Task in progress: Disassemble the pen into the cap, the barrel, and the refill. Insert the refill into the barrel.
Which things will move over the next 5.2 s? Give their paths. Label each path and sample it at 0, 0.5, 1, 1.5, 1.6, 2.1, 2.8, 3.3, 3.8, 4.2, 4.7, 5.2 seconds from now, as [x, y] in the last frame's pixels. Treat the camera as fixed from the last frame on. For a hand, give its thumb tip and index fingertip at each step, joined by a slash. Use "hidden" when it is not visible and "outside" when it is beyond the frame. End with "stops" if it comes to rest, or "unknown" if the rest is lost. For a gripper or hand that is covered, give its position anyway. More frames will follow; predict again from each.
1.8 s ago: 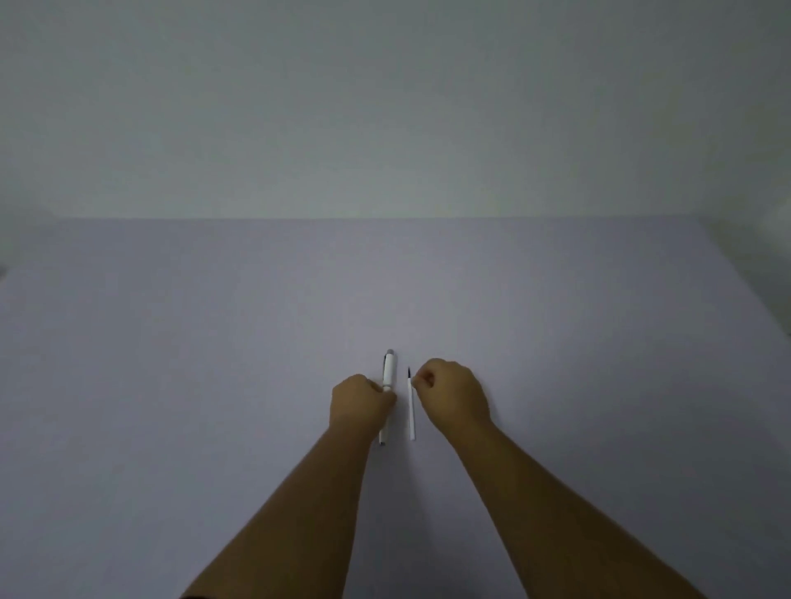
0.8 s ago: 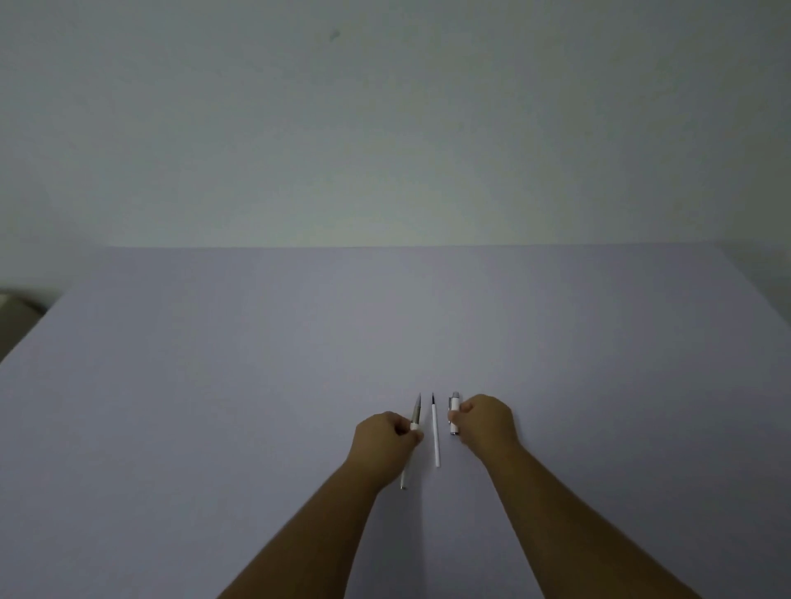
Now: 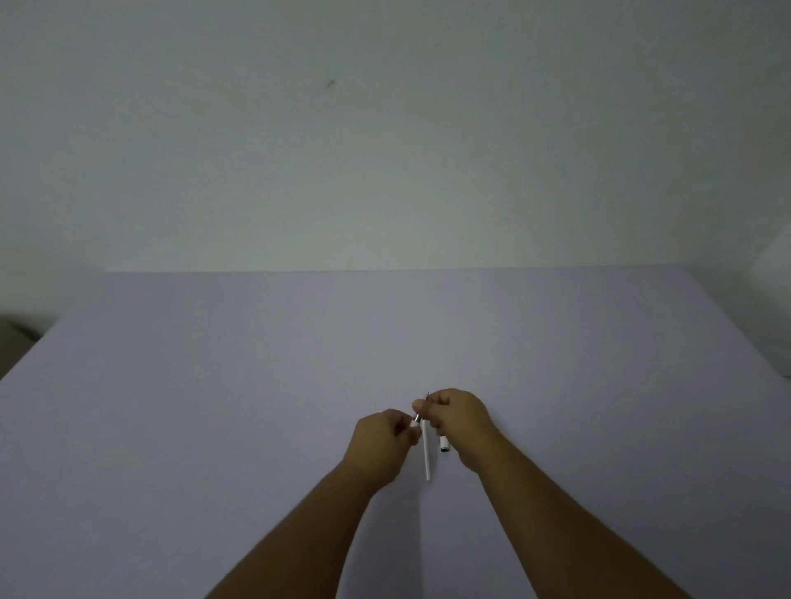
white pen barrel: [410, 435] [407, 441] [405, 441] [407, 435] [407, 436] [403, 431] [400, 426] [397, 425] [408, 462] [413, 464] [424, 459] [407, 461]
silver pen tip section: [421, 413] [427, 426] [418, 435] [419, 429] [420, 431] [417, 423] [430, 402] [444, 366] [455, 429] stops
clear refill with dark ink: hidden hidden hidden hidden hidden hidden [409, 424] [410, 411] [419, 417] [423, 418] [452, 398] [466, 440]
left hand: [411, 421]/[413, 427] [408, 430]/[408, 439] [406, 431]/[406, 439] [406, 426]/[403, 436] [408, 426]/[407, 434] [404, 421]/[401, 430] [403, 418]/[401, 428] [401, 417]/[408, 412] [417, 435]/[417, 425] [422, 437]/[419, 426] [435, 432]/[436, 423] [415, 443]/[412, 426]
right hand: [413, 401]/[420, 414] [425, 429]/[420, 426] [413, 427]/[420, 434] [409, 420]/[420, 427] [417, 423]/[421, 426] [411, 415]/[419, 422] [425, 407]/[420, 400] [439, 361]/[436, 363] [457, 426]/[455, 432] [458, 428]/[462, 432] [461, 380]/[457, 388] [459, 418]/[468, 436]

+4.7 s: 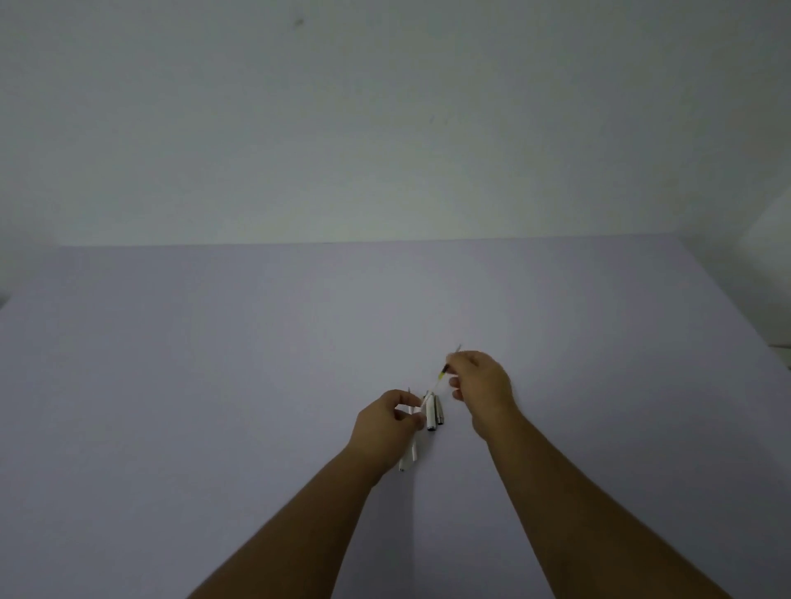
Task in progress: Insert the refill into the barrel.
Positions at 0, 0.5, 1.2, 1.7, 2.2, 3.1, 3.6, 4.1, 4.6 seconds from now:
white pen barrel: [409, 441] [392, 442] [370, 430] [362, 430] [389, 422] [389, 429] [388, 427] [394, 416] [404, 409]
silver pen tip section: [439, 410] [439, 410] hidden hidden hidden [441, 407] [440, 405] [432, 354] [421, 381]
white refill with black tip: [413, 435] [413, 435] [411, 426] [390, 385] [407, 395] [401, 400] [400, 399] [407, 394] hidden
clear refill with dark ink: [439, 380] [456, 425] hidden hidden hidden [455, 409] stops
left hand: [421, 413]/[422, 404] [401, 424]/[398, 407] [379, 424]/[373, 414] [367, 432]/[365, 421] [399, 421]/[396, 413] [401, 421]/[400, 404] [399, 421]/[400, 404] [406, 413]/[405, 396] [413, 413]/[406, 405]
right hand: [449, 358]/[444, 366] [447, 397]/[455, 414] [410, 400]/[417, 400] [399, 371]/[399, 380] [413, 386]/[412, 393] [445, 400]/[453, 411] [444, 399]/[452, 410] [432, 353]/[432, 346] [417, 386]/[415, 383]

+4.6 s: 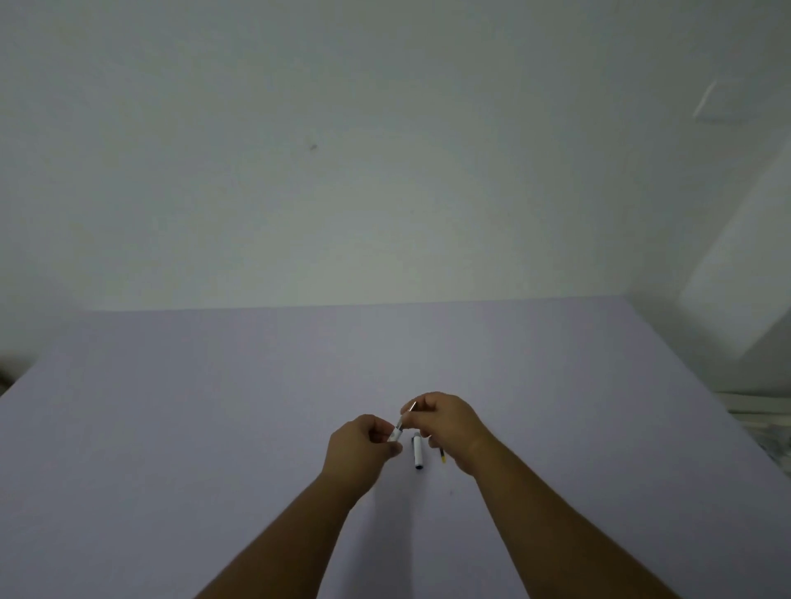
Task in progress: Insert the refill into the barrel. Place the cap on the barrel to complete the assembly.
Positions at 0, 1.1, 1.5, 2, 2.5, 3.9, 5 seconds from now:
white pen barrel: [393, 438] [402, 429] [406, 431] [407, 429] [404, 422] [404, 416] [385, 467]
white pen cap: [418, 451] [418, 451] [418, 451] [418, 451] [418, 451] [418, 451] [412, 402]
silver pen tip section: [407, 414] [419, 409] [422, 411] [423, 407] [419, 403] [419, 395] [392, 425]
left hand: [401, 442]/[395, 434] [407, 435]/[404, 430] [410, 435]/[406, 431] [410, 431]/[404, 428] [408, 427]/[403, 422] [409, 417]/[405, 412] [390, 451]/[393, 453]
right hand: [404, 418]/[402, 415] [408, 407]/[406, 409] [403, 401]/[414, 420] [400, 399]/[414, 419] [405, 396]/[412, 411] [408, 387]/[409, 399] [412, 395]/[406, 407]

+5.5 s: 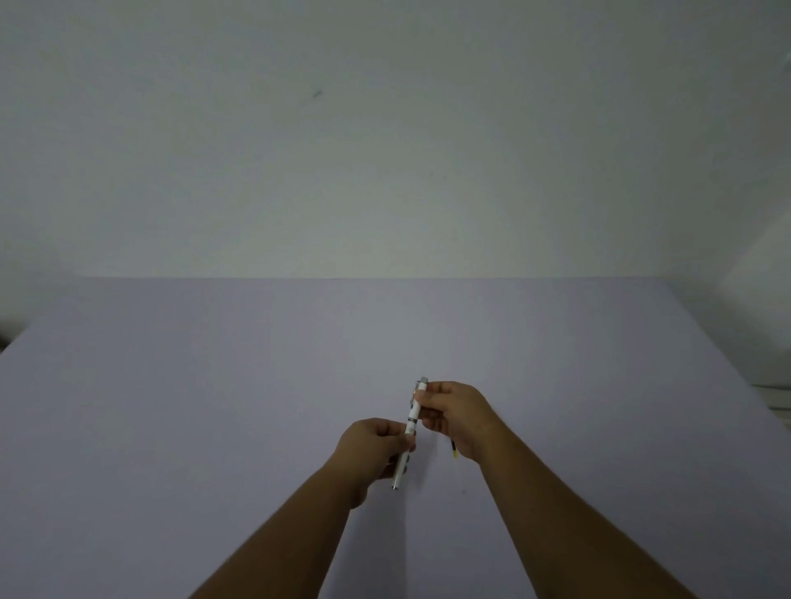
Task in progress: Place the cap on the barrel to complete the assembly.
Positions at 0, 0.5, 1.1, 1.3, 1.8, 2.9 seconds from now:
white pen barrel: [403, 458] [401, 465] [401, 462] [406, 467] [410, 473] [411, 474]
white pen cap: [418, 399] [415, 404] [404, 411] [406, 418] [412, 424] [413, 425]
clear refill with dark ink: [455, 452] [455, 452] [455, 452] [455, 453] [442, 456] [434, 457]
right hand: [414, 395]/[411, 397] [411, 401]/[409, 401] [455, 412]/[456, 431] [457, 440]/[456, 446] [444, 447]/[442, 443] [432, 447]/[435, 444]

